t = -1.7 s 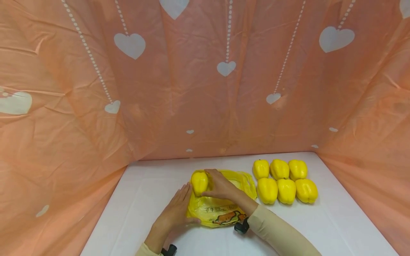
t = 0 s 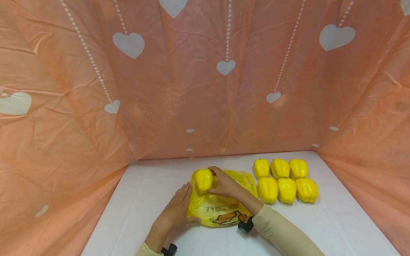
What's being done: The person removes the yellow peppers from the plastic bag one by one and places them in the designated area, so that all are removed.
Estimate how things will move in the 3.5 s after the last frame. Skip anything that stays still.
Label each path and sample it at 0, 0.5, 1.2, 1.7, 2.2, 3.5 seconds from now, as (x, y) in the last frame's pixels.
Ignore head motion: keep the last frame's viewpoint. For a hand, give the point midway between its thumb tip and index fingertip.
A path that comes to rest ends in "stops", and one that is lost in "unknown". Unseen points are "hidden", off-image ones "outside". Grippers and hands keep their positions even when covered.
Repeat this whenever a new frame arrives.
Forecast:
yellow bell pepper: (204, 180) (209, 179) (221, 181) (233, 184) (246, 190) hidden
right hand: (204, 180) (210, 180) (222, 181) (234, 185) (248, 190) unknown

